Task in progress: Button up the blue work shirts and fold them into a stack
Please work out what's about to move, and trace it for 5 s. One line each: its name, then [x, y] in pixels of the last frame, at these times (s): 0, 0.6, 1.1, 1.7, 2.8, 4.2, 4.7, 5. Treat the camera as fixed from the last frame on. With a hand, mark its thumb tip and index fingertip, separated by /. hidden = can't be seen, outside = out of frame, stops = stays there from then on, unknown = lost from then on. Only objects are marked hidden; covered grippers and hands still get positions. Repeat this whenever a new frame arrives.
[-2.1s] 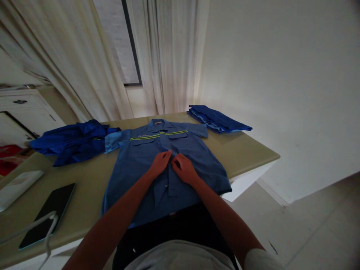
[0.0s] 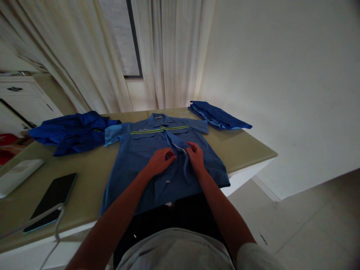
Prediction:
left hand: [176, 159]/[174, 157] [182, 181]/[183, 180] [169, 180]/[169, 165] [161, 147]/[165, 148] [164, 145]/[166, 145] stops
right hand: [186, 149]/[186, 144] [189, 145]/[189, 142] [174, 166]/[173, 162] [165, 140]/[168, 143] [168, 148]/[168, 142] [167, 146]/[167, 144] stops

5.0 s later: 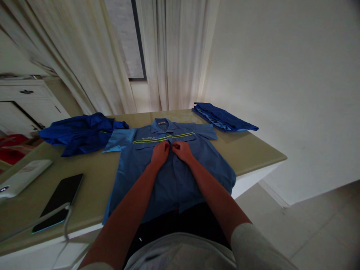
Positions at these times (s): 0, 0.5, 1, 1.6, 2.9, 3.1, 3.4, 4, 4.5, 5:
left hand: [168, 147]/[170, 146] [169, 146]/[170, 146] [168, 147]/[169, 145] [168, 149]/[171, 144] [170, 149]/[167, 150] [176, 157]/[173, 160] [175, 165]/[174, 164] [174, 163]/[176, 162] [173, 160]/[175, 161] [172, 160]/[174, 162]
right hand: [173, 148]/[171, 145] [173, 147]/[171, 146] [171, 148]/[172, 147] [172, 144]/[172, 148] [179, 159]/[178, 159] [180, 156]/[180, 159] [177, 160]/[178, 161] [178, 161]/[177, 161] [179, 157]/[178, 162] [177, 161]/[176, 161]

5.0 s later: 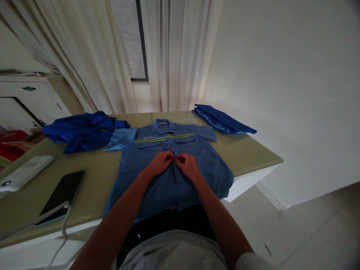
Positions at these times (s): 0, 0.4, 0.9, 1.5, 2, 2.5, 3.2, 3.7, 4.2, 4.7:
left hand: [172, 160]/[173, 161] [173, 161]/[173, 153] [174, 161]/[177, 153] [174, 163]/[175, 158] [174, 161]/[175, 159] [174, 160]/[174, 159] [173, 154]/[176, 154] [173, 151]/[172, 144] [179, 162]/[176, 165] [177, 173]/[178, 172]
right hand: [176, 160]/[176, 160] [175, 163]/[175, 163] [177, 161]/[176, 160] [176, 160]/[175, 160] [177, 156]/[176, 158] [177, 157]/[176, 157] [179, 160]/[177, 158] [173, 174]/[177, 169] [189, 167]/[186, 162] [179, 174]/[183, 169]

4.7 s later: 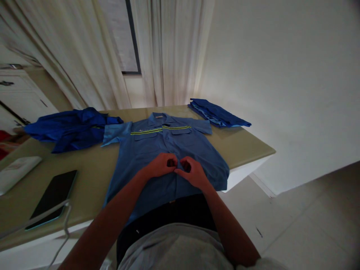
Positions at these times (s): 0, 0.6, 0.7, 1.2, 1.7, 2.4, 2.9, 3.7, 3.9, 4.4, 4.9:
left hand: [175, 168]/[175, 167] [179, 166]/[181, 166] [179, 166]/[180, 165] [178, 166]/[180, 164] [177, 167]/[182, 159] [179, 166]/[182, 160] [179, 167]/[183, 156] [177, 167]/[180, 168] stops
right hand: [177, 169]/[180, 164] [183, 168]/[181, 164] [184, 166]/[183, 165] [183, 163]/[181, 164] [185, 160]/[183, 164] [184, 162]/[182, 163] [188, 164]/[184, 162] [182, 168]/[182, 168] [182, 168]/[182, 169] stops

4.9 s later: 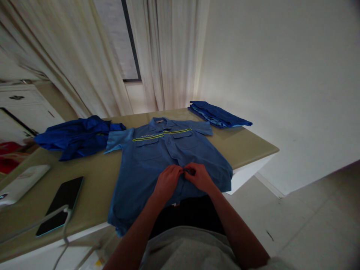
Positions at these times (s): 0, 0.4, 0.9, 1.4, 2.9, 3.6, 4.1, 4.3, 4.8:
blue work shirt with yellow chest stripes: [170, 158] [170, 158] [170, 158] [171, 158] [170, 158] [172, 162] [171, 160] [168, 161] [167, 165]
left hand: [180, 172]/[183, 173] [179, 172]/[183, 173] [177, 172]/[180, 173] [179, 171]/[177, 170] [179, 170]/[180, 172] [171, 153]/[171, 152] [166, 141]/[164, 134] [134, 134]/[128, 133] [114, 144]/[108, 146]
right hand: [185, 173]/[183, 173] [185, 169]/[184, 174] [183, 173]/[182, 172] [182, 174]/[183, 176] [188, 165]/[186, 168] [174, 199]/[177, 190] [193, 132]/[194, 131] [177, 134]/[178, 129] [168, 140]/[167, 135]

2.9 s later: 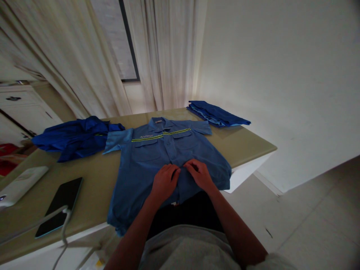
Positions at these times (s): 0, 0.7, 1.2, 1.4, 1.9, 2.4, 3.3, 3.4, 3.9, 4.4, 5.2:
blue work shirt with yellow chest stripes: [169, 158] [171, 162] [170, 160] [168, 161] [167, 165] [167, 159] [168, 160] [167, 160] [167, 160] [167, 160] [169, 162]
left hand: [178, 170]/[179, 172] [170, 153]/[170, 151] [165, 141]/[163, 134] [133, 134]/[127, 134] [113, 144]/[107, 147] [134, 137]/[129, 141] [125, 155]/[127, 147] [128, 153]/[127, 145] [145, 144]/[141, 137] [167, 136]/[167, 134] [152, 127]/[149, 124]
right hand: [187, 164]/[186, 168] [174, 198]/[177, 190] [192, 132]/[193, 130] [176, 134]/[177, 129] [167, 140]/[166, 135] [167, 140]/[166, 135] [199, 128]/[206, 124] [200, 129]/[208, 125] [198, 118]/[199, 115] [187, 128]/[189, 125] [180, 129]/[182, 125]

